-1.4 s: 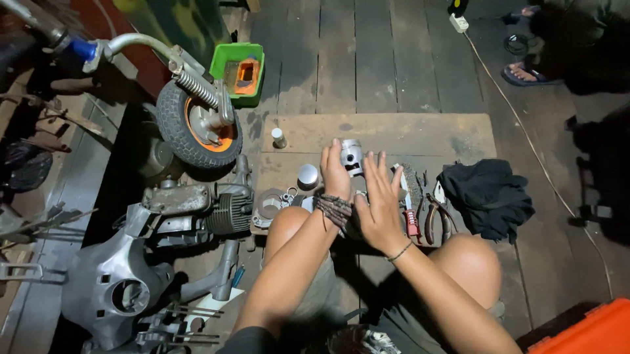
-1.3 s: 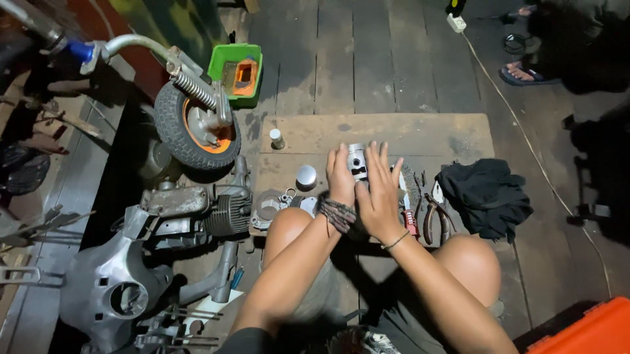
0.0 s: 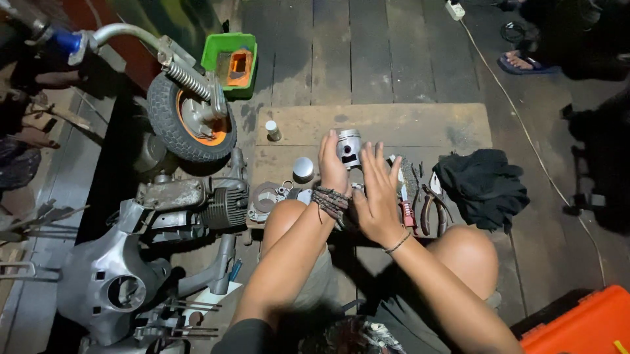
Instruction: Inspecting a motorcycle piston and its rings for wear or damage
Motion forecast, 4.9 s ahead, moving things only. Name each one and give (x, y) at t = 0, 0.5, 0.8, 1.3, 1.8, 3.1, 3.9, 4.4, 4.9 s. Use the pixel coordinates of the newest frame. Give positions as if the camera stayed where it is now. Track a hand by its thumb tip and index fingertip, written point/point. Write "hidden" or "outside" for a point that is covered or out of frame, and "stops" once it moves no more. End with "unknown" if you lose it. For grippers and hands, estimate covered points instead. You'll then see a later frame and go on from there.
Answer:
left hand: (329, 132)/(338, 132) (336, 128)/(350, 125) (332, 130)/(340, 126) (332, 134)/(338, 129) (346, 135)/(351, 141) (329, 138)/(334, 134) (332, 138)/(340, 137) (337, 138)/(345, 141) (348, 142)/(353, 137)
right hand: (358, 188)/(363, 149) (353, 191)/(363, 148) (353, 190)/(363, 151) (354, 191)/(363, 149) (356, 180)/(367, 142) (355, 181)/(363, 148) (358, 181)/(367, 146) (362, 179)/(370, 144) (358, 174)/(366, 140)

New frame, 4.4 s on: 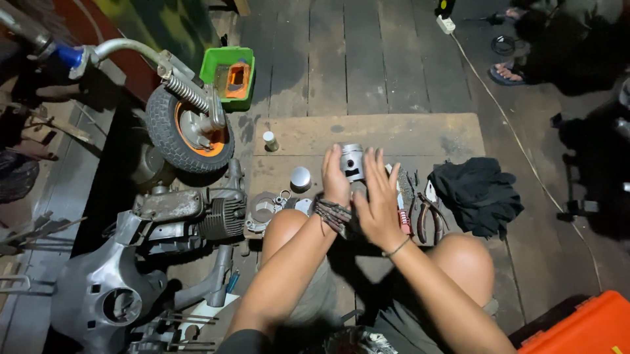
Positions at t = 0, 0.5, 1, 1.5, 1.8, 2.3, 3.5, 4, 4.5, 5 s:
left hand: (333, 149)/(341, 152) (344, 153)/(349, 147) (332, 144)/(339, 149) (332, 145)/(339, 148) (329, 147)/(337, 146) (341, 139)/(357, 140) (335, 142)/(342, 150) (335, 142)/(340, 153) (340, 147)/(344, 159) (341, 145)/(344, 156)

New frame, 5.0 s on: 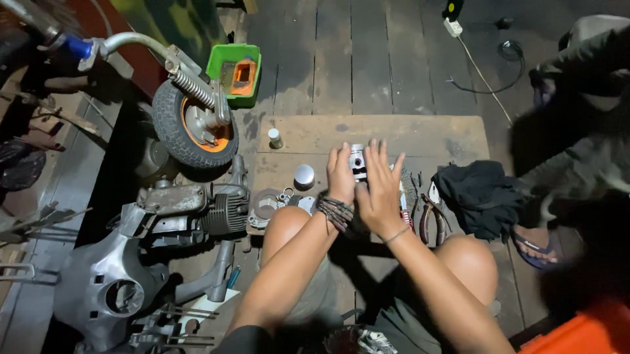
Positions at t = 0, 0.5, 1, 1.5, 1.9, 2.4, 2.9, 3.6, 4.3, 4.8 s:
left hand: (346, 143)/(349, 154) (341, 142)/(344, 151) (344, 143)/(347, 154) (348, 146)/(354, 154) (337, 141)/(347, 147) (347, 145)/(354, 150) (349, 145)/(345, 144) (348, 144)/(344, 142) (347, 145)/(351, 153) (345, 143)/(348, 153)

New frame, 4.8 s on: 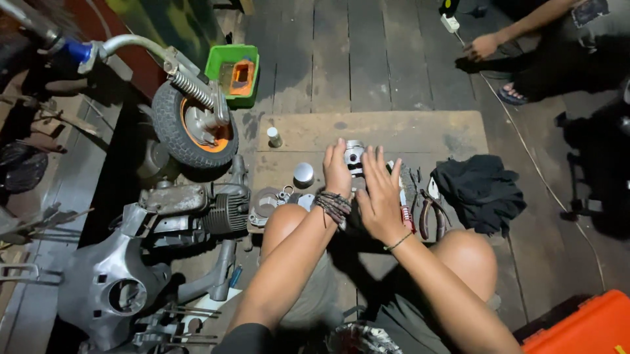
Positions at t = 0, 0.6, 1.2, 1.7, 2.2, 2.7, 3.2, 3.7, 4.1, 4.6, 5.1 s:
left hand: (342, 140)/(345, 149) (341, 139)/(343, 150) (337, 138)/(342, 149) (340, 141)/(344, 149) (348, 141)/(352, 151) (346, 142)/(350, 156) (341, 136)/(344, 147) (340, 140)/(344, 151) (341, 139)/(343, 150) (338, 131)/(353, 132) (331, 131)/(359, 132)
right hand: (358, 188)/(362, 153) (357, 186)/(361, 152) (363, 185)/(362, 151) (365, 182)/(368, 151) (365, 174)/(371, 144) (360, 174)/(368, 141) (354, 186)/(361, 150) (356, 182)/(362, 147) (357, 178)/(363, 143) (359, 180)/(372, 143) (404, 173)/(407, 148)

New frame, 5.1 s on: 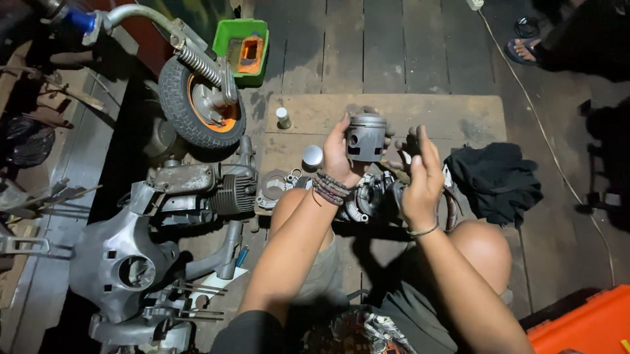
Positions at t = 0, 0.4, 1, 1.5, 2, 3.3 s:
silver piston with side ports: (366, 138) (371, 140) (371, 142) (373, 141) (382, 151) (365, 152)
small dark piece of sandpaper: (411, 148) (421, 147) (396, 158) (404, 156) (407, 149) hidden
left hand: (345, 112)/(375, 113) (357, 118)/(377, 113) (358, 117)/(361, 116) (365, 124)/(364, 121) (377, 135)/(375, 129) (346, 136)/(356, 135)
right hand: (421, 158)/(425, 132) (425, 152)/(427, 135) (391, 154)/(387, 145) (409, 152)/(407, 145) (410, 150)/(413, 137) (360, 187)/(370, 154)

